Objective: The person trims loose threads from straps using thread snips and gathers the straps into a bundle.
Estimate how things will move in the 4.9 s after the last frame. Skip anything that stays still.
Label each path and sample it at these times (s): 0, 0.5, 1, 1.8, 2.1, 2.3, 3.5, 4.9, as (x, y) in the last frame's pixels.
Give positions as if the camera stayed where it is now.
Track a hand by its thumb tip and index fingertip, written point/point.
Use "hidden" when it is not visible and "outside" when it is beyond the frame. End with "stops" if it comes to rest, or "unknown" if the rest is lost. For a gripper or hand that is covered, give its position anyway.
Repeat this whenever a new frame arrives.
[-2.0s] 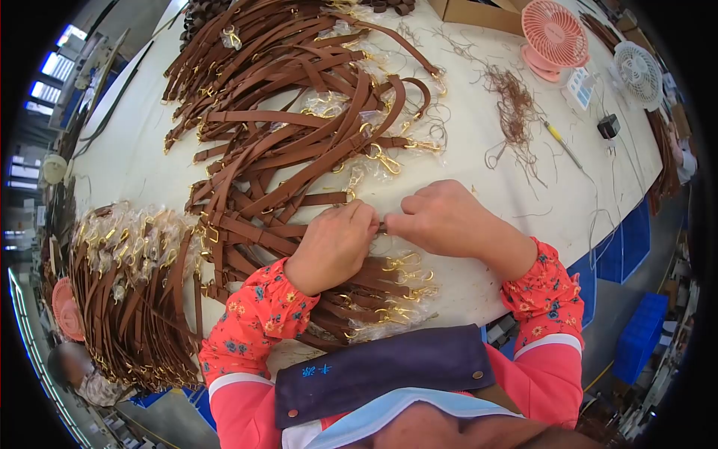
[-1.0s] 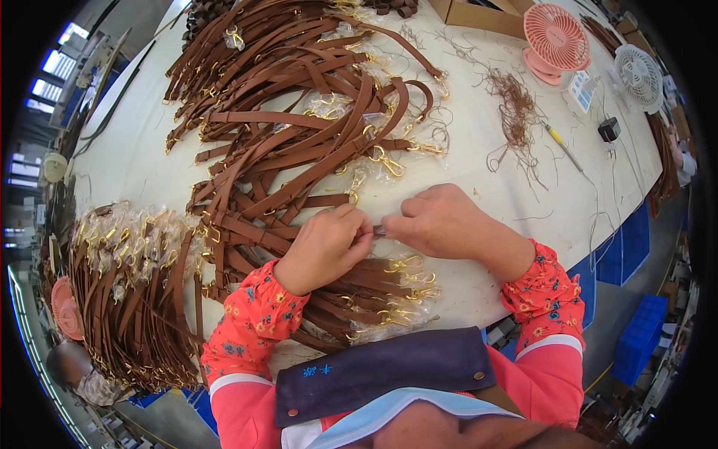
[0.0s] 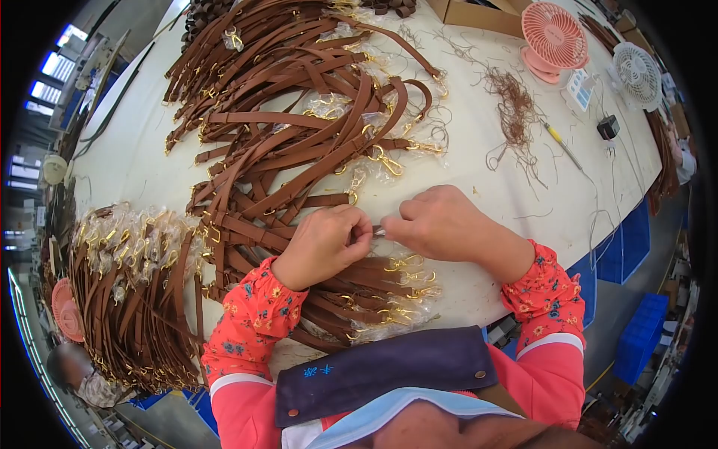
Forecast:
metal thread snips: (379, 231) (391, 213) (412, 230) (387, 235) (383, 227) (385, 234) (381, 234) (401, 279)
brown strap with gold clasp: (289, 232) (289, 233) (289, 232) (292, 233) (291, 232) (291, 233) (288, 232) (321, 273)
left hand: (364, 239)/(361, 234) (361, 271)/(362, 258) (363, 234)/(370, 224) (371, 232)/(372, 226) (369, 235)/(377, 226) (371, 235)/(377, 226) (364, 237)/(374, 225) (324, 212)/(329, 193)
right hand: (399, 238)/(406, 229) (393, 226)/(401, 212) (411, 239)/(409, 224) (400, 241)/(414, 232) (402, 240)/(412, 233) (398, 241)/(414, 232) (394, 239)/(408, 230) (407, 278)/(397, 275)

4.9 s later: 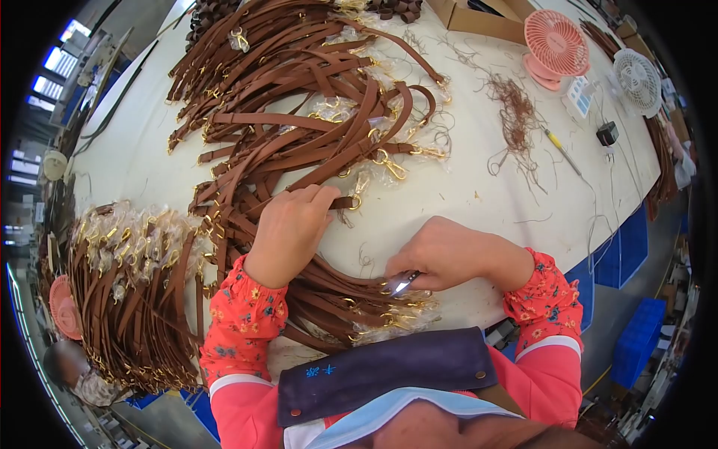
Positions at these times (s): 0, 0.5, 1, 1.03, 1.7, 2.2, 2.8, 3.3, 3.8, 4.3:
metal thread snips: (404, 282) (406, 238) (428, 229) (428, 227) (398, 231) (395, 226) (408, 217) (395, 215) (402, 203) (422, 173)
brown strap with gold clasp: (340, 203) (377, 238) (387, 235) (390, 236) (377, 231) (382, 230) (383, 232) (379, 232) (380, 226) (381, 236)
left hand: (329, 215)/(335, 196) (371, 246)/(380, 229) (378, 247)/(389, 226) (378, 246)/(388, 228) (378, 244)/(370, 229) (376, 239)/(376, 225) (361, 240)/(370, 231) (359, 243)/(370, 233) (361, 233)/(369, 230) (367, 236)/(373, 230)
right hand: (410, 281)/(400, 278) (411, 237)/(389, 220) (425, 242)/(432, 226) (424, 241)/(432, 224) (410, 236)/(415, 226) (404, 239)/(411, 222) (393, 227)/(389, 225) (378, 223)/(385, 224) (384, 209)/(388, 214) (402, 178)/(404, 189)

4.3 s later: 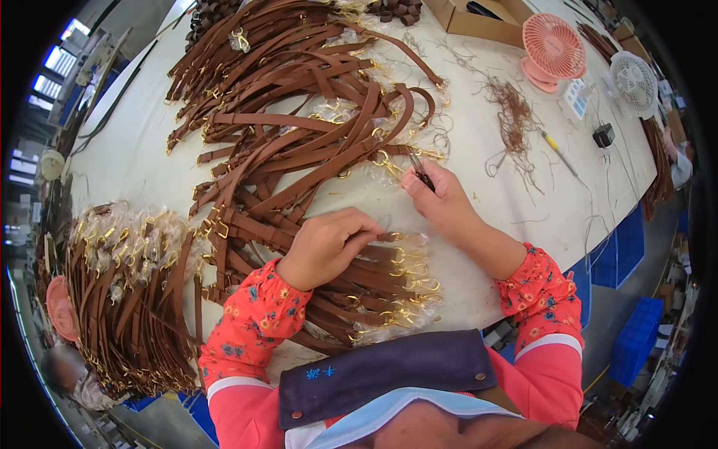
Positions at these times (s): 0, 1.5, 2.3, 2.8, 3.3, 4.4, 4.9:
metal thread snips: (422, 174) (390, 231) (394, 228) (390, 229) (386, 229) (396, 226) (387, 228)
left hand: (368, 236)/(373, 231) (376, 235)/(375, 229) (371, 252)/(369, 240) (375, 238)/(375, 231) (375, 240)/(375, 224) (372, 224)/(370, 219) (374, 224)/(370, 222)
right hand: (403, 179)/(404, 190) (410, 236)/(412, 229) (407, 233)/(416, 225) (415, 232)/(417, 228) (408, 234)/(411, 228) (409, 232)/(422, 225) (411, 231)/(410, 225)

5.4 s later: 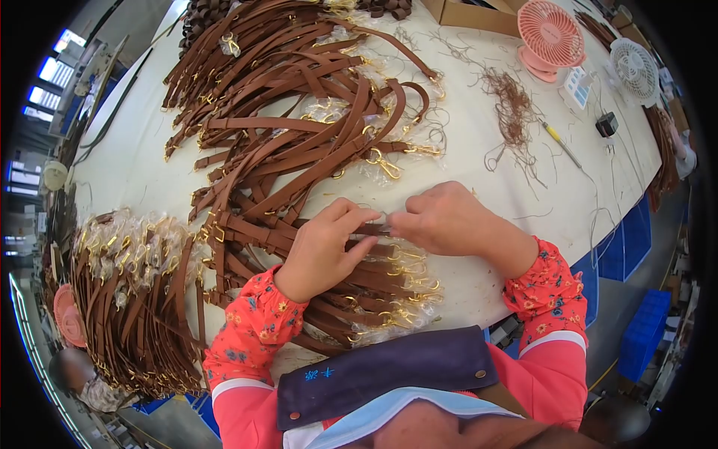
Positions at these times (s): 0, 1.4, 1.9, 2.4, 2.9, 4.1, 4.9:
metal thread snips: (386, 228) (402, 207) (386, 230) (380, 230) (411, 220) (390, 229) (385, 234)
left hand: (367, 239)/(376, 216) (363, 237)/(372, 217) (366, 231)/(363, 226) (366, 253)/(368, 248) (363, 237)/(370, 224) stops
right hand: (402, 234)/(409, 226) (403, 218)/(404, 202) (398, 234)/(410, 224) (392, 237)/(406, 228) (407, 235)/(406, 216) (401, 237)/(411, 226) (401, 237)/(413, 229)

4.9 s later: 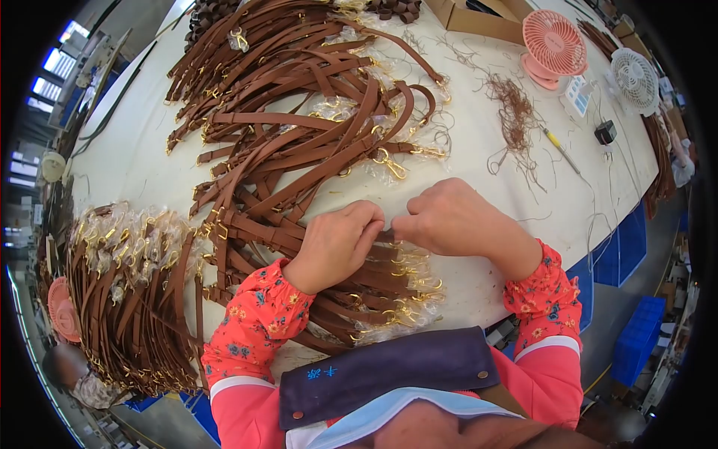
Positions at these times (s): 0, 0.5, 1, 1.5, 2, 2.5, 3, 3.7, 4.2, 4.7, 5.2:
metal thread snips: (390, 232) (388, 228) (391, 233) (388, 230) (386, 230) (406, 259) (401, 282) (417, 203) (417, 184) (419, 185) (418, 204)
brown strap with gold clasp: (383, 237) (384, 237) (379, 236) (380, 237) (381, 237) (367, 279) (356, 285) hidden hidden hidden hidden
brown strap with gold clasp: hidden hidden hidden hidden hidden hidden (344, 175) (393, 227) (393, 224) (394, 226) (386, 227)
left hand: (377, 226)/(375, 221) (379, 226)/(376, 223) (369, 222)/(380, 203) (371, 232)/(375, 226) (374, 230)/(376, 228) (361, 275)/(364, 269) (344, 191)/(351, 159) (362, 256)/(381, 240) (362, 244)/(379, 239) (360, 244)/(379, 239) (348, 238)/(360, 231)
right hand: (406, 236)/(419, 228) (405, 237)/(417, 229) (402, 239)/(416, 228) (397, 239)/(411, 229) (407, 236)/(408, 230) (405, 270)/(397, 254) (408, 283)/(393, 276) (413, 211)/(403, 193) (400, 191)/(413, 182) (397, 187)/(407, 185) (411, 215)/(415, 202)

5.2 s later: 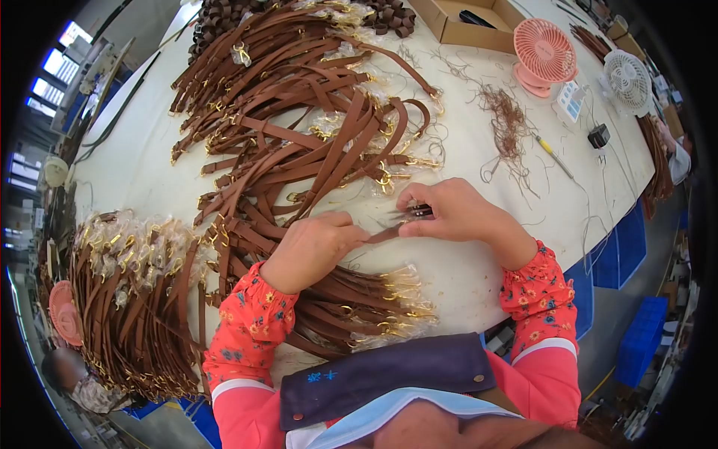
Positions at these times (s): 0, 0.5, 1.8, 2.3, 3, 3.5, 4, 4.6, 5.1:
metal thread snips: (413, 212) (412, 238) (392, 243) (386, 241) (386, 242) (387, 243) (383, 241) (383, 240) (402, 227)
left hand: (347, 246)/(358, 239) (363, 240)/(370, 218) (370, 243)/(376, 238) (373, 242)/(373, 239) (373, 241)/(373, 237) (372, 238)/(370, 233) (365, 240)/(380, 225) (369, 243)/(371, 237) (367, 245)/(371, 223)
right hand: (406, 223)/(410, 211) (413, 246)/(408, 228) (404, 249)/(411, 235) (398, 246)/(411, 238) (399, 245)/(410, 236) (399, 245)/(410, 238) (396, 246)/(407, 237) (394, 247)/(403, 238) (401, 243)/(402, 226)

